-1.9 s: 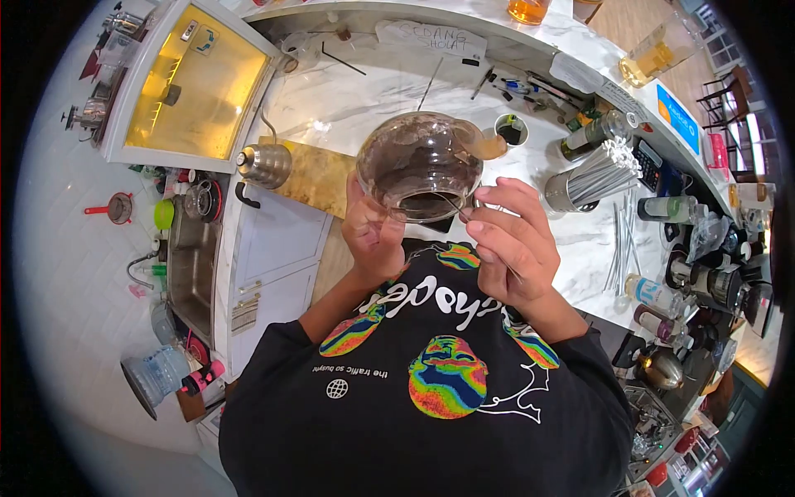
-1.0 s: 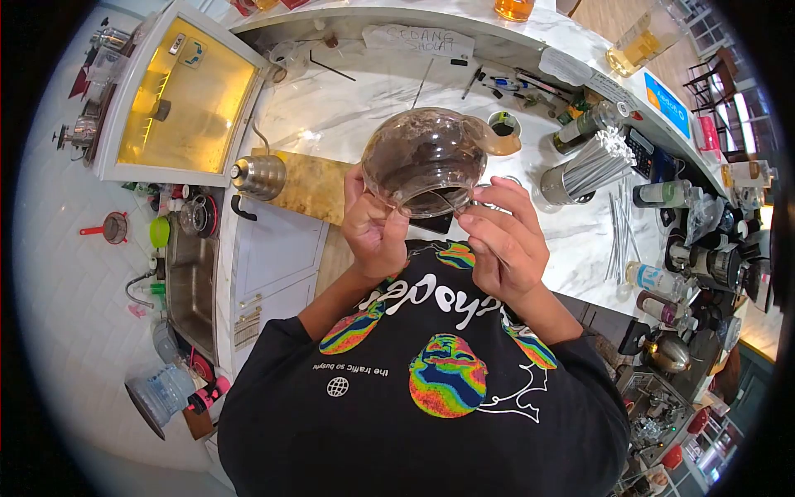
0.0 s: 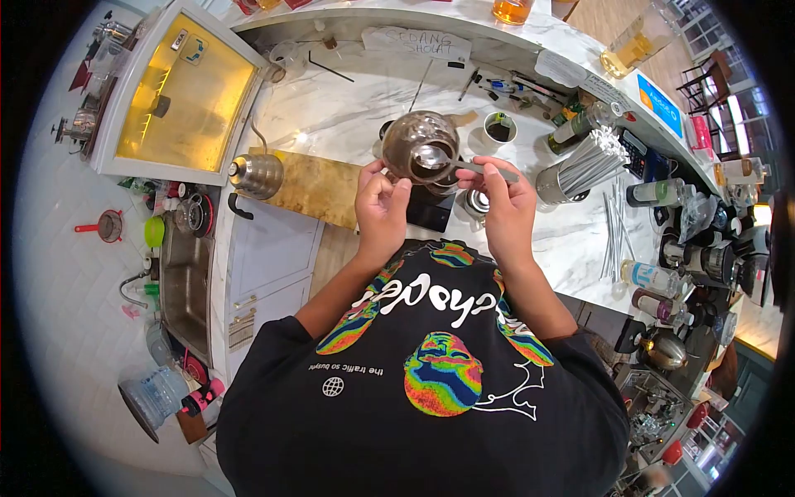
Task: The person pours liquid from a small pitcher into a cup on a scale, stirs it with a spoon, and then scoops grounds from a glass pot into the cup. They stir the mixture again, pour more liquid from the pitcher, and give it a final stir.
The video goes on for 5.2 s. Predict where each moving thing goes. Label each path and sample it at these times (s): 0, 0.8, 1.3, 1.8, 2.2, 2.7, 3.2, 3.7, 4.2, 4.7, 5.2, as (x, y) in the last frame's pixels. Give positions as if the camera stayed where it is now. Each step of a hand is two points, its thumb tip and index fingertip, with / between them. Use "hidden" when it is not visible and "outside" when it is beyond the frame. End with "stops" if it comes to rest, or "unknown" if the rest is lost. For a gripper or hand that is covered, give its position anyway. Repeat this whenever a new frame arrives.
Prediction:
round glass teapot with coffee grounds: (421, 148) (394, 140) (409, 168) (413, 165) (420, 158) (412, 151) (387, 146) (385, 145) (400, 174) (405, 174) (409, 173)
short metal spoon: (462, 165) (498, 167) (436, 211) (439, 209) (448, 196) (451, 171) (495, 164) (499, 163) (437, 216) (439, 213) (440, 210)
left hand: (406, 179)/(395, 194) (382, 177)/(377, 193) (389, 210)/(381, 220) (392, 207)/(380, 220) (401, 192)/(390, 205) (394, 183)/(384, 198) (372, 173)/(372, 190) (371, 180)/(370, 198) (383, 212)/(375, 221) (387, 214)/(379, 224) (389, 213)/(380, 223)
right hand: (488, 162)/(473, 155) (513, 188)/(509, 173) (455, 233)/(451, 218) (457, 233)/(451, 218) (457, 200)/(450, 189) (472, 170)/(461, 162) (513, 170)/(502, 159) (513, 188)/(511, 173) (456, 227)/(451, 219) stops

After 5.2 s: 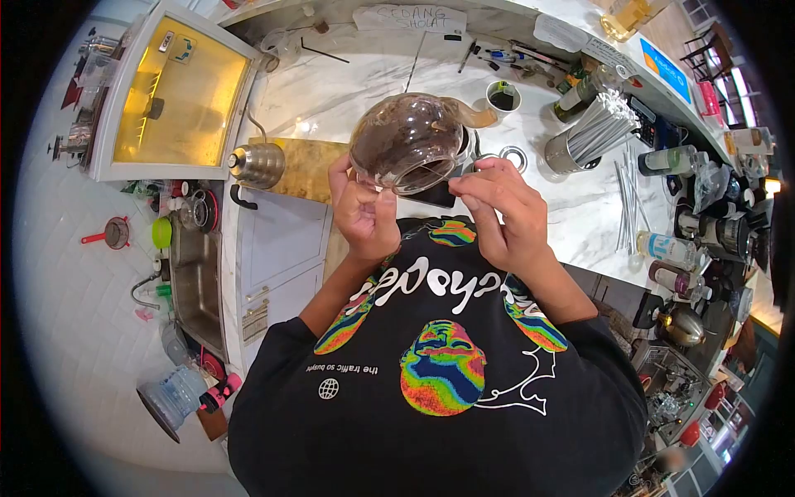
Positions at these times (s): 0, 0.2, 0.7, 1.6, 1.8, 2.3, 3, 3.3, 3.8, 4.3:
round glass teapot with coffee grounds: (407, 143) (409, 144) (417, 139) (373, 136) (374, 141) (386, 179) (378, 179) (364, 169) (369, 152) (382, 130)
short metal spoon: (442, 178) (443, 179) (459, 162) (488, 141) (494, 136) (421, 208) (412, 209) (401, 196) (403, 184) (420, 145)
left hand: (389, 186)/(381, 198) (390, 187)/(381, 199) (398, 178)/(388, 193) (362, 169)/(365, 184) (362, 173)/(365, 187) (373, 213)/(369, 224) (367, 214)/(359, 225) (355, 205)/(349, 214) (359, 187)/(348, 200) (371, 162)/(362, 175)
right hand: (462, 194)/(456, 183) (465, 191)/(457, 180) (481, 160)/(465, 150) (496, 152)/(493, 141) (508, 151)/(504, 139) (445, 219)/(437, 212) (432, 224)/(420, 213) (422, 211)/(410, 200) (416, 188)/(407, 181) (443, 142)/(430, 138)

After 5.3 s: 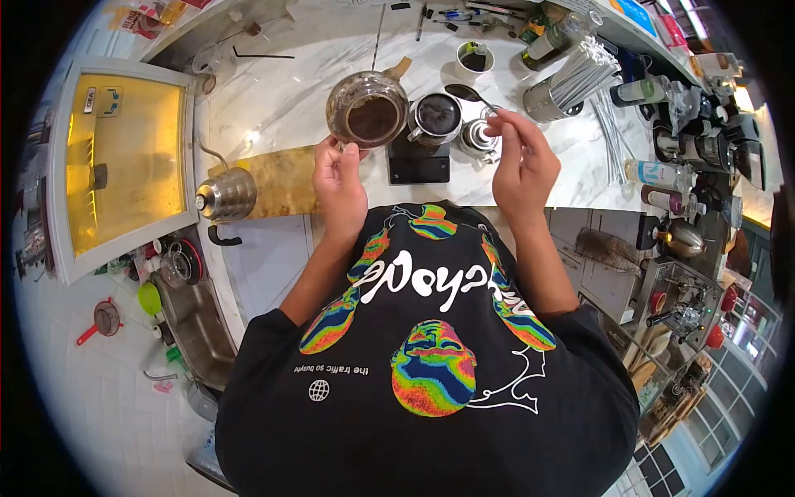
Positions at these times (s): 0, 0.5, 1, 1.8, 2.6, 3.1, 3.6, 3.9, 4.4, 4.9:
round glass teapot with coffee grounds: (368, 109) (376, 114) (301, 98) (321, 95) stops
short metal spoon: (487, 104) (395, 125) hidden hidden hidden hidden hidden hidden hidden hidden
long thin metal bar spoon: (376, 47) (376, 47) (376, 47) (373, 53) (434, 89) (501, 124) (504, 136) stops
left hand: (348, 144)/(351, 159) (353, 145)/(354, 162) (292, 124)/(298, 135) (312, 108)/(317, 121) (325, 143)/(311, 143) (399, 142)/(386, 132) (415, 133)/(408, 131) (415, 129)/(414, 130) stops
right hand: (498, 125)/(495, 109) (417, 127)/(421, 101) (461, 47)/(464, 37) (370, 21)/(370, 31) (494, 80)/(474, 84) (580, 158)/(560, 150) (545, 153)/(536, 147) (538, 148)/(531, 143) stops

